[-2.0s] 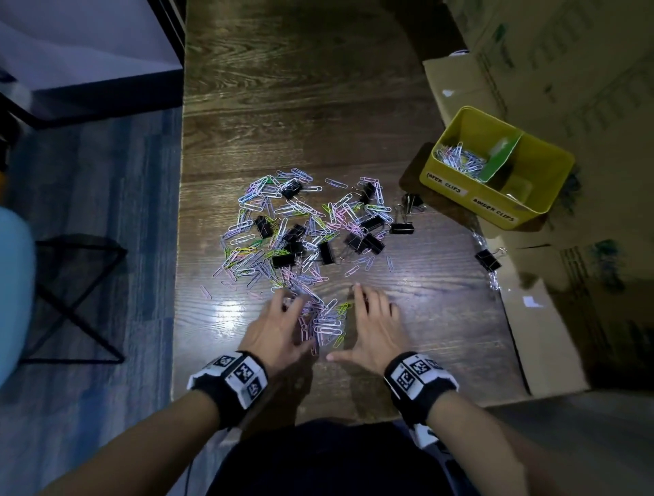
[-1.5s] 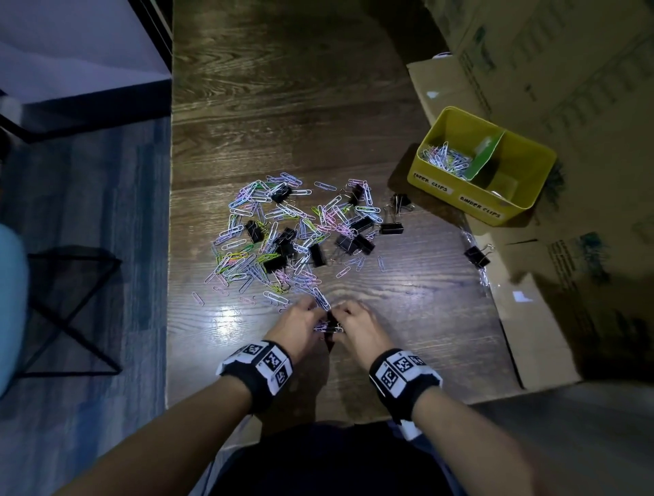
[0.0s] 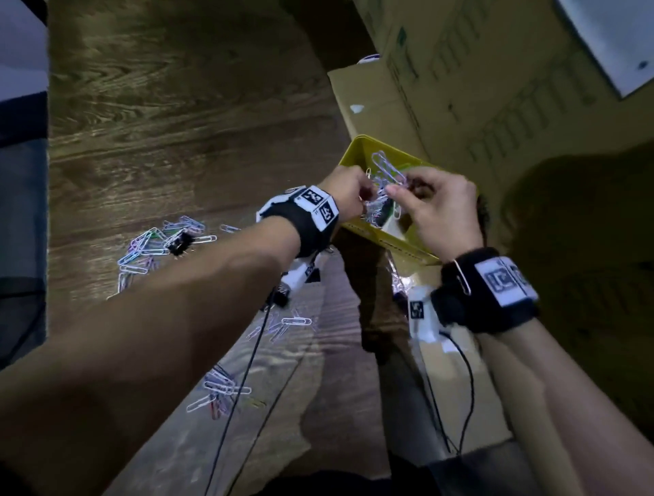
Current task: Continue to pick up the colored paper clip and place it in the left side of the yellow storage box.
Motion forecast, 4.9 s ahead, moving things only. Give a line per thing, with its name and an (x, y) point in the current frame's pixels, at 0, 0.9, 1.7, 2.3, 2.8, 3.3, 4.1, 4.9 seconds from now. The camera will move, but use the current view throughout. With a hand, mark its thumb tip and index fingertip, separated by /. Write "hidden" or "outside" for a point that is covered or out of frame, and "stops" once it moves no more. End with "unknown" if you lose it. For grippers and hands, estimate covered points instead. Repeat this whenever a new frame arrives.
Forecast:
bunch of colored paper clips: hidden hidden (204, 394) (215, 392) (213, 369) (293, 243) hidden hidden
bunch of colored paper clips: hidden hidden (223, 392) (234, 390) (252, 369) (334, 284) (357, 190) hidden
black binder clip: (172, 332) (172, 332) (172, 332) (196, 345) (189, 314) stops
left hand: (367, 202)/(376, 193) (259, 404)/(275, 372) (195, 426)/(197, 370) (208, 404)/(221, 391) (207, 382)/(209, 380) (290, 250)/(289, 237) (318, 204)/(332, 200) (169, 372)/(185, 353)
right hand: (387, 186)/(390, 180) (297, 334)/(285, 308) (213, 432)/(240, 357) (242, 399)/(241, 387) (239, 378)/(255, 349) (320, 289)/(330, 262) (364, 187)/(368, 177) (219, 392)/(205, 354)

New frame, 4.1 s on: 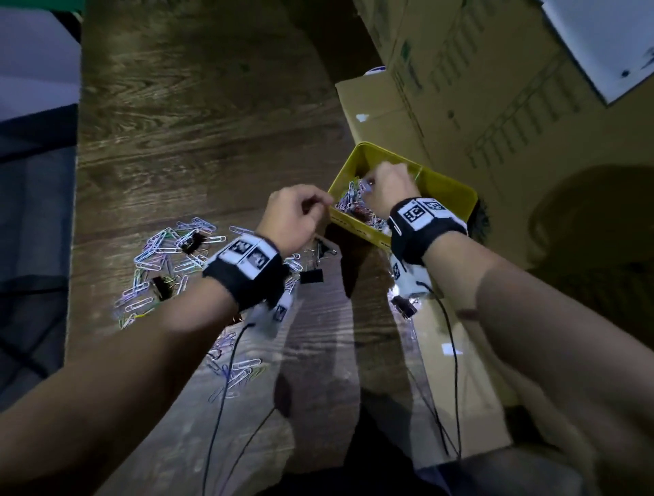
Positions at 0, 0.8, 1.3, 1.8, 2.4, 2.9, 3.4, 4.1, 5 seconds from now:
bunch of colored paper clips: hidden (206, 358) (215, 373) (226, 381) (225, 371) (283, 305) (379, 161) (359, 191) hidden
left hand: (319, 206)/(333, 202) (176, 364)/(191, 346) (211, 396)/(197, 361) (221, 402)/(228, 364) (204, 381)/(214, 376) (216, 311)/(221, 299) (372, 188)/(371, 191) (259, 242)/(271, 241) (154, 403)/(164, 370)
right hand: (365, 191)/(370, 182) (222, 385)/(210, 347) (213, 421)/(236, 343) (231, 397)/(232, 366) (242, 366)/(246, 357) (284, 318)/(288, 304) (374, 172)/(375, 169) (359, 198)/(362, 177) (202, 424)/(215, 356)

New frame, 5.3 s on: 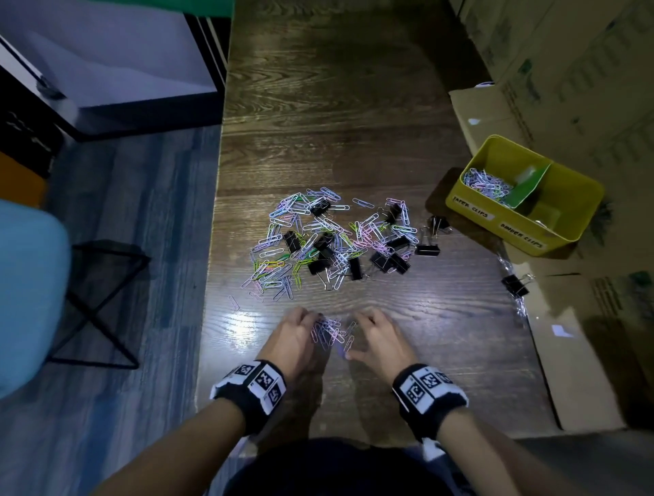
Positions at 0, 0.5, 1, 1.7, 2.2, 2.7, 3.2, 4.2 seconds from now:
bunch of colored paper clips: (330, 333) (335, 335) (338, 338) (332, 331) (328, 327) (309, 320) (312, 325) (310, 336)
left hand: (310, 338)/(319, 316) (323, 343)/(337, 316) (329, 345)/(325, 337) (343, 339)/(337, 332) (325, 331)/(326, 326) (312, 324)/(317, 324) (311, 303)/(321, 323) (318, 336)/(317, 335)
right hand: (343, 355)/(347, 316) (338, 352)/(355, 304) (335, 356)/(344, 305) (360, 345)/(356, 338) (371, 338)/(358, 327) (355, 329)/(355, 334) (363, 326)/(356, 330) (344, 320)/(345, 326)

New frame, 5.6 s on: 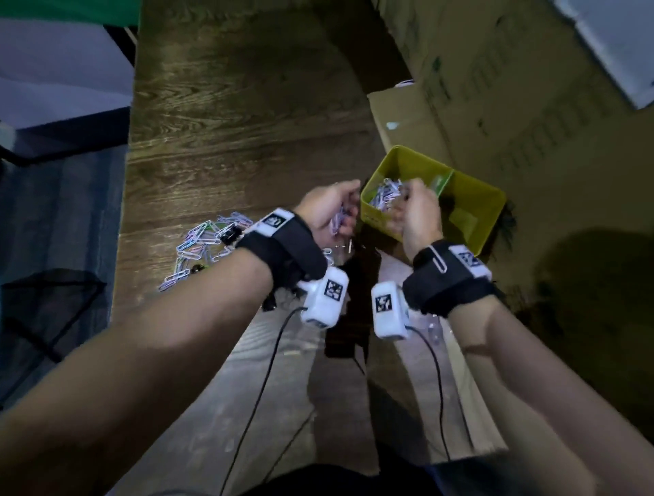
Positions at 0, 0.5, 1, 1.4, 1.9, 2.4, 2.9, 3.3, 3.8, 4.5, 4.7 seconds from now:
bunch of colored paper clips: (338, 218) (397, 189) hidden hidden hidden hidden hidden hidden hidden hidden hidden
bunch of colored paper clips: hidden hidden hidden (181, 310) (187, 311) (188, 337) (203, 344) (202, 350) (196, 344) (349, 176) (404, 173)
bunch of colored paper clips: hidden hidden hidden hidden hidden hidden hidden (205, 352) (223, 346) (392, 223) (435, 166)
left hand: (359, 185)/(356, 201) (389, 157)/(393, 164) (173, 283)/(181, 273) (191, 260)/(205, 235) (163, 316)/(173, 287) (180, 356)/(178, 312) (195, 354)/(201, 319) (191, 361)/(201, 344) (190, 358)/(177, 358) (347, 186)/(345, 177) (405, 185)/(402, 178)
right hand: (406, 188)/(399, 192) (407, 160)/(406, 163) (231, 272)/(218, 261) (204, 284)/(200, 269) (202, 302)/(189, 269) (192, 354)/(192, 315) (213, 375)/(208, 348) (215, 351)/(212, 341) (225, 358)/(229, 340) (381, 221)/(392, 203) (419, 173)/(432, 158)

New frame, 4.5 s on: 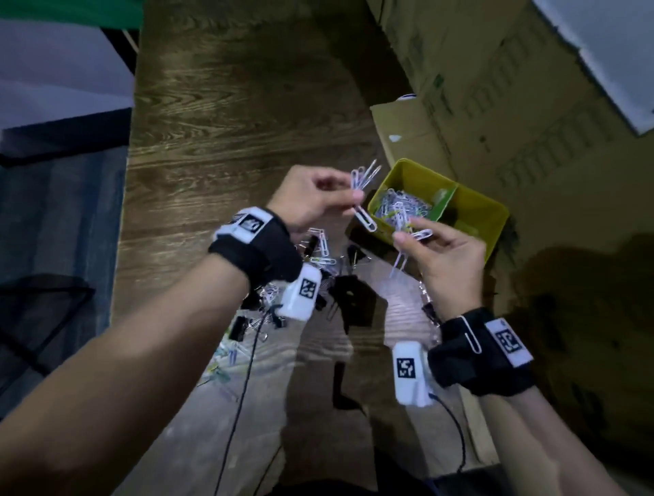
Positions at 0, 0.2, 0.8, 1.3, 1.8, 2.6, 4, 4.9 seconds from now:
yellow storage box: (433, 213) (433, 213) (426, 236) (426, 249) stops
bunch of colored paper clips: (362, 190) (412, 187) hidden hidden hidden hidden hidden hidden
bunch of colored paper clips: (406, 237) (445, 182) (391, 222) hidden hidden hidden hidden hidden
bunch of colored paper clips: (219, 368) (219, 368) (219, 368) (219, 368) (225, 355) (228, 365) (408, 225) hidden
left hand: (360, 200)/(358, 191) (413, 198)/(410, 191) (397, 267)/(395, 273) (188, 338)/(203, 318) (202, 389)/(202, 334) (203, 373)/(208, 371) (396, 244)/(398, 235) (194, 348)/(221, 315)
right hand: (394, 235)/(406, 218) (430, 188)/(442, 174) (388, 225)/(384, 214) (261, 343)/(257, 347) (212, 399)/(240, 339) (238, 372)/(232, 362) (418, 219)/(423, 210) (254, 352)/(227, 339)

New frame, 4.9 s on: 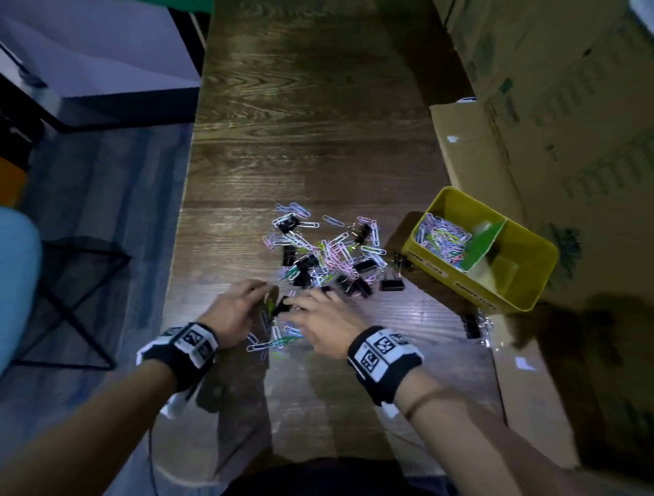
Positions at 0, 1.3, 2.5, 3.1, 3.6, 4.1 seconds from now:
bunch of colored paper clips: (272, 335) (270, 361) (271, 351) (275, 345) (272, 348) (255, 353)
black binder clip: (283, 305) (289, 293) stops
left hand: (245, 317)/(270, 290) (273, 369)/(282, 330) (264, 362)/(264, 361) (266, 339)/(273, 330) (263, 364)/(267, 355) (264, 348)/(268, 347)
right hand: (305, 327)/(280, 312) (273, 376)/(285, 327) (306, 348)/(298, 338) (314, 347)/(313, 355) (316, 350)/(300, 333) (316, 350)/(303, 335)

